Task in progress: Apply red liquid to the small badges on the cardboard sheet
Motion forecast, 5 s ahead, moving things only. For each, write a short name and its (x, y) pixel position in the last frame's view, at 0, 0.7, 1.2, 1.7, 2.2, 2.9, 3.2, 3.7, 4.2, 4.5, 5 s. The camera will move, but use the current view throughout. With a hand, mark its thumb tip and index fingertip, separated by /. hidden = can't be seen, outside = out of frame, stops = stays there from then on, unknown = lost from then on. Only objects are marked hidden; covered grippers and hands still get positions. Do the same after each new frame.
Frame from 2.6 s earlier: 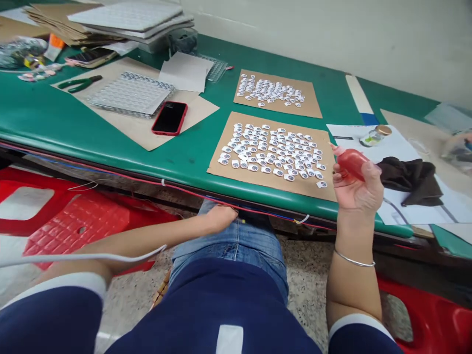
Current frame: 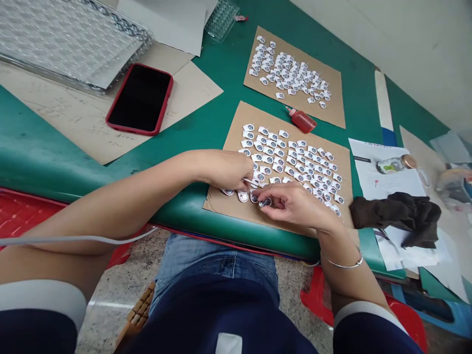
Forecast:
metal tweezers: (251, 183) (255, 177) (257, 178) (261, 143) (261, 145) (261, 146) (261, 144) (261, 147) stops
small white badge: hidden (255, 185) (255, 186) (270, 165) stops
left hand: (245, 189)/(239, 193) (249, 184)/(248, 181) (252, 187)/(249, 183) (267, 171)/(265, 161) (267, 171)/(268, 162) stops
right hand: (264, 209)/(257, 204) (271, 193)/(266, 189) (295, 179)/(295, 173) (280, 175)/(280, 166) (274, 173)/(273, 166) (280, 172)/(275, 164) (280, 171)/(274, 166) (279, 173)/(273, 172) (278, 172)/(274, 172) (279, 171)/(275, 173) (282, 171)/(278, 175)

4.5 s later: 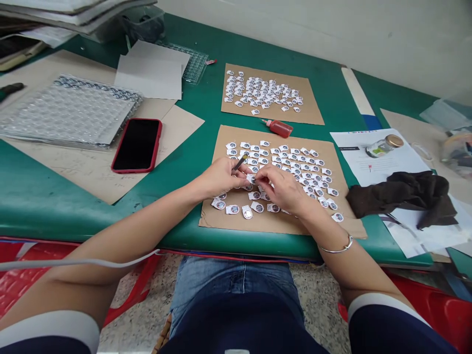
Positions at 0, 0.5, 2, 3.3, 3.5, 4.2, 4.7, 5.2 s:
right hand: (260, 180)/(257, 182) (262, 179)/(259, 183) (261, 182)/(257, 183) (262, 174)/(262, 168) (267, 166)/(263, 163) (260, 170)/(253, 173) (260, 171)/(252, 176) (259, 170)/(257, 177)

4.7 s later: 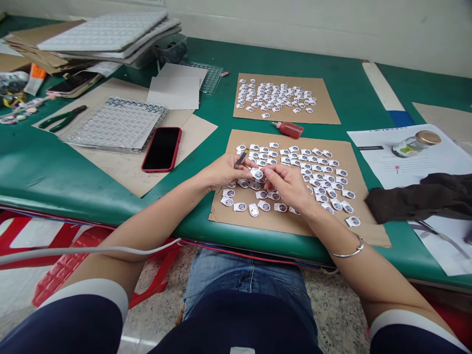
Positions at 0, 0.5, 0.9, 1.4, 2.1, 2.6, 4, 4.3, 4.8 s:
red squeeze bottle: (291, 130) (291, 130) (291, 130) (291, 130) (291, 130) (291, 130) (303, 113) (324, 110) (278, 136)
metal tweezers: (240, 159) (242, 160) (249, 175) (249, 176) (250, 176) (251, 173) (207, 126) (207, 144) (220, 184)
left hand: (255, 177)/(259, 169) (260, 177)/(260, 168) (264, 181)/(262, 172) (265, 183)/(262, 177) (261, 182)/(265, 175) (260, 177)/(265, 175) (215, 136)/(217, 137) (218, 155)/(217, 156) (236, 188)/(240, 186)
right hand: (265, 169)/(259, 174) (264, 169)/(263, 176) (265, 170)/(269, 177) (265, 171)/(268, 178) (266, 172)/(268, 178) (265, 173)/(268, 173) (308, 117)/(310, 112) (347, 105)/(336, 102) (304, 110)/(277, 132)

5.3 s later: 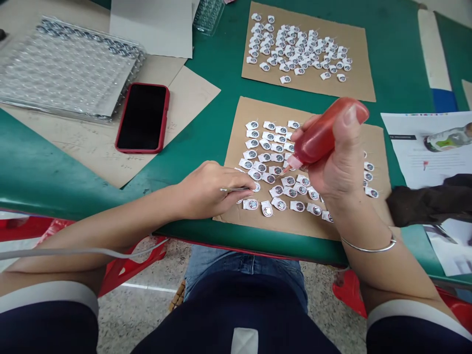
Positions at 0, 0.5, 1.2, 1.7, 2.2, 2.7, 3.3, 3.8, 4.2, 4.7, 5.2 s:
red squeeze bottle: (327, 133) (294, 147) (276, 155) (274, 155) (275, 154) (277, 154) (281, 155) (284, 160) (284, 162) (323, 143) (304, 186)
metal tweezers: (236, 190) (244, 176) (244, 161) (242, 164) (241, 164) (241, 163) (240, 164) (240, 164) (239, 163) (239, 157) (237, 156)
left hand: (250, 194)/(256, 192) (254, 186)/(257, 188) (254, 181)/(255, 186) (254, 182)/(248, 194) (253, 181)/(251, 190) (253, 181)/(249, 190) (253, 181)/(249, 189) (254, 181)/(255, 186) (254, 181)/(255, 186) (253, 179)/(252, 179) (251, 178)/(250, 179)
right hand: (347, 109)/(307, 127) (285, 133)/(286, 145) (265, 144)/(275, 162) (262, 143)/(274, 162) (265, 144)/(273, 161) (265, 144)/(273, 160) (266, 149)/(273, 159) (265, 156)/(275, 160) (264, 160)/(276, 163) (306, 138)/(304, 143) (287, 183)/(296, 173)

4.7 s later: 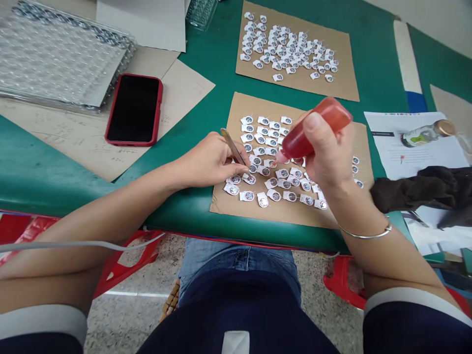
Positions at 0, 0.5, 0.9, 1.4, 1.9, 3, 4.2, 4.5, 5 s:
red squeeze bottle: (313, 128) (298, 172) (293, 172) (292, 172) (291, 172) (290, 173) (284, 176) (284, 177) (290, 177)
right hand: (298, 126)/(296, 133) (281, 171)/(289, 163) (275, 170)/(283, 166) (273, 172)/(281, 165) (273, 171)/(280, 166) (273, 172)/(279, 167) (267, 176)/(273, 169) (266, 177)/(273, 169) (278, 175)/(283, 166)

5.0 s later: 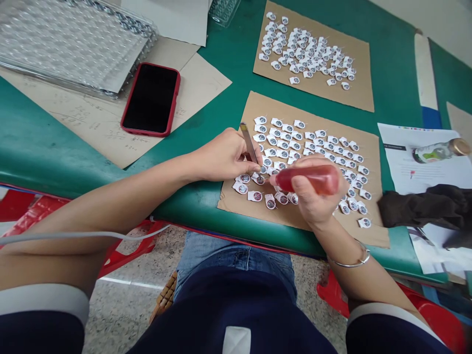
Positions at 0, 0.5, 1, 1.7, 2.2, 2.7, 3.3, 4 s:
red squeeze bottle: (306, 180) (428, 152) outside outside outside (460, 113) (352, 139) (313, 154)
metal tweezers: (249, 145) (208, 125) (211, 131) (216, 135) (233, 158) (241, 175) (241, 177) (252, 199)
cardboard sheet with badges: (306, 170) (306, 170) (306, 170) (315, 168) (329, 181) (330, 176) stops
left hand: (261, 171)/(258, 172) (236, 131)/(229, 131) (233, 139)/(229, 139) (241, 147)/(239, 146) (253, 167)/(250, 166) (262, 180)/(263, 177) (261, 184)/(263, 184) (261, 192)/(267, 195)
right hand: (294, 176)/(300, 168) outside/(420, 145) outside outside outside outside/(437, 107) (369, 119)/(338, 128) (302, 148)/(303, 145)

